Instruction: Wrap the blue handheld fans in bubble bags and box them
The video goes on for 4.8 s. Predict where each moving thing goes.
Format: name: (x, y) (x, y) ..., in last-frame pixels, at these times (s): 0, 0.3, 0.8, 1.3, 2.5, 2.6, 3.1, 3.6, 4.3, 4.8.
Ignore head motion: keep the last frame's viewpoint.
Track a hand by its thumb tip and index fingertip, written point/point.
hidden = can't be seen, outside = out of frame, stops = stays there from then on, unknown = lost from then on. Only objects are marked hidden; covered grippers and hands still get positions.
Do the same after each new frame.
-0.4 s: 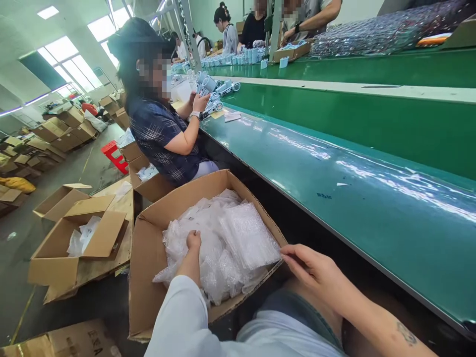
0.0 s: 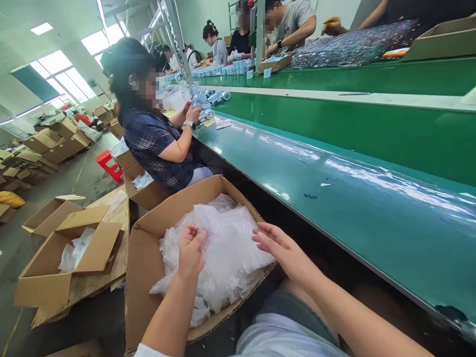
clear bubble bag: (227, 241) (326, 292) hidden hidden (431, 291) hidden (386, 283) (274, 239) (258, 245) (246, 242)
left hand: (205, 231)/(197, 230) (259, 244)/(251, 239) (307, 279)/(288, 249) (269, 245)/(264, 247) (296, 307)/(282, 259) (293, 293)/(279, 243) (274, 257)/(269, 244) (237, 220)/(228, 220) (266, 245)/(257, 224) (229, 225)/(226, 220)
right hand: (259, 236)/(255, 230) (272, 242)/(273, 242) (286, 260)/(274, 249) (314, 236)/(301, 227) (343, 216)/(325, 215) (320, 225)/(307, 219) (297, 256)/(282, 233) (288, 242)/(290, 234) (288, 252)/(287, 251) (285, 259)/(284, 256)

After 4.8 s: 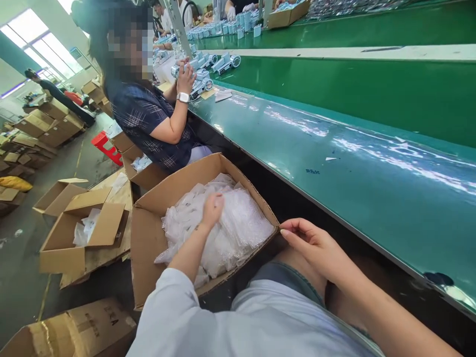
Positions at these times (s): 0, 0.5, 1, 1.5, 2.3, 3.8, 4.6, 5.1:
clear bubble bag: hidden hidden (259, 233) (294, 243) (299, 234) (339, 134) (427, 161) outside
light blue handheld fan: hidden hidden hidden hidden (307, 102) outside (470, 248) outside
right hand: (279, 232)/(279, 230) (264, 238)/(265, 235) (256, 221)/(254, 219) (288, 231)/(282, 220) (318, 197)/(318, 183) outside/(469, 122) (468, 246)/(400, 203) outside

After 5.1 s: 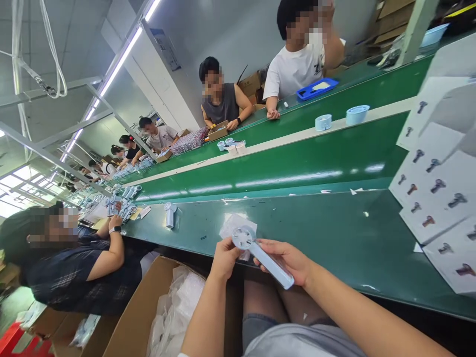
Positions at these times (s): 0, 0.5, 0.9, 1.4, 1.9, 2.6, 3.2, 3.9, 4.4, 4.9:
clear bubble bag: (238, 230) (239, 226) (230, 225) (259, 223) (318, 255) (298, 209) (323, 240) (289, 218) (279, 137) (293, 141)
light blue handheld fan: (262, 257) (276, 266) (274, 259) (265, 220) (299, 243) (275, 202) (290, 225) hidden hidden hidden
small white product box: (455, 256) (455, 256) (455, 256) (455, 256) (455, 256) (468, 289) (312, 232) (291, 220) (284, 151) (262, 200)
left hand: (245, 245)/(242, 243) (237, 248)/(241, 251) (259, 262)/(269, 265) (242, 205)/(240, 205) (298, 232)/(288, 213) (232, 181)/(232, 183) (286, 212)/(297, 206) (318, 262)/(301, 220) (177, 217)/(170, 221) (175, 220)/(176, 224)
right hand: (259, 248)/(252, 245) (269, 260)/(260, 245) (267, 255)/(265, 234) (266, 212)/(272, 217) (294, 222)/(276, 221) (370, 188)/(381, 194) (301, 204)/(294, 199) (285, 244)/(283, 208) (292, 157)/(293, 141) (299, 145)/(309, 135)

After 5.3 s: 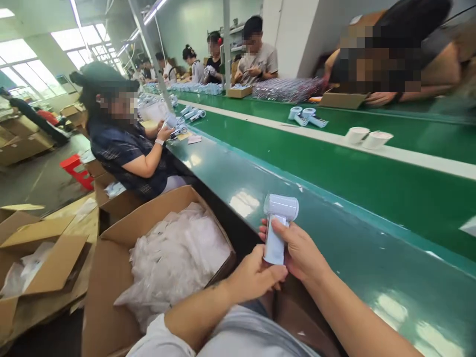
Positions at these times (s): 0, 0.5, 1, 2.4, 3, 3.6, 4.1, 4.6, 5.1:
clear bubble bag: (208, 241) (208, 241) (208, 231) (262, 244) (390, 269) (378, 244) (407, 214) outside outside
light blue handheld fan: (277, 228) (242, 266) (227, 277) (303, 281) hidden hidden hidden hidden hidden
left hand: (273, 263)/(269, 261) (218, 269)/(221, 263) (212, 246)/(215, 248) (266, 240)/(261, 245) (433, 293)/(389, 208) (430, 216)/(382, 196) (456, 167)/(418, 157) unknown
right hand: (267, 219)/(266, 221) (247, 262)/(245, 254) (231, 279)/(230, 250) (278, 247)/(280, 254) (457, 273)/(443, 291) unknown

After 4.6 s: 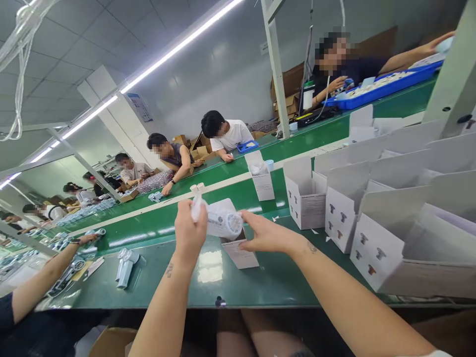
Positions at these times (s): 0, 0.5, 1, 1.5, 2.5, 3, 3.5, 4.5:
clear bubble bag: hidden hidden hidden hidden outside outside (144, 356) (145, 355)
clear bubble bag: (217, 218) (233, 238) hidden hidden hidden hidden hidden (206, 201)
light blue handheld fan: (220, 220) (234, 240) hidden hidden hidden hidden hidden hidden
light blue handheld fan: (128, 270) (128, 270) (128, 270) (133, 269) outside outside outside outside
small white product box: (241, 248) (236, 242) (239, 205) (241, 185) stops
left hand: (202, 209)/(197, 207) (250, 255)/(242, 240) (137, 280)/(141, 283) (138, 275)/(142, 282) outside outside outside outside
right hand: (243, 247)/(236, 225) (240, 260)/(236, 222) unknown

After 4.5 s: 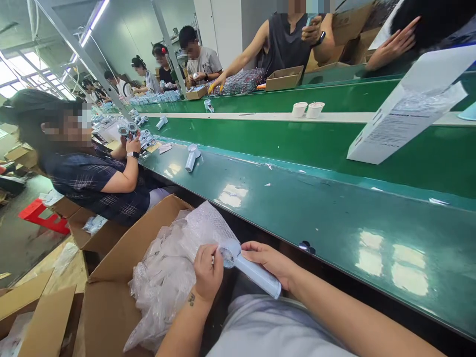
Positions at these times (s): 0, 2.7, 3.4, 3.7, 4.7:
clear bubble bag: (210, 227) hidden (299, 178) (386, 96) (391, 148)
light blue handheld fan: (248, 268) hidden (338, 180) (451, 85) (460, 152)
small white product box: hidden outside (444, 169) (426, 153) (395, 187)
right hand: (239, 253)/(242, 252) outside outside (428, 166)/(408, 151) (392, 191)/(399, 140)

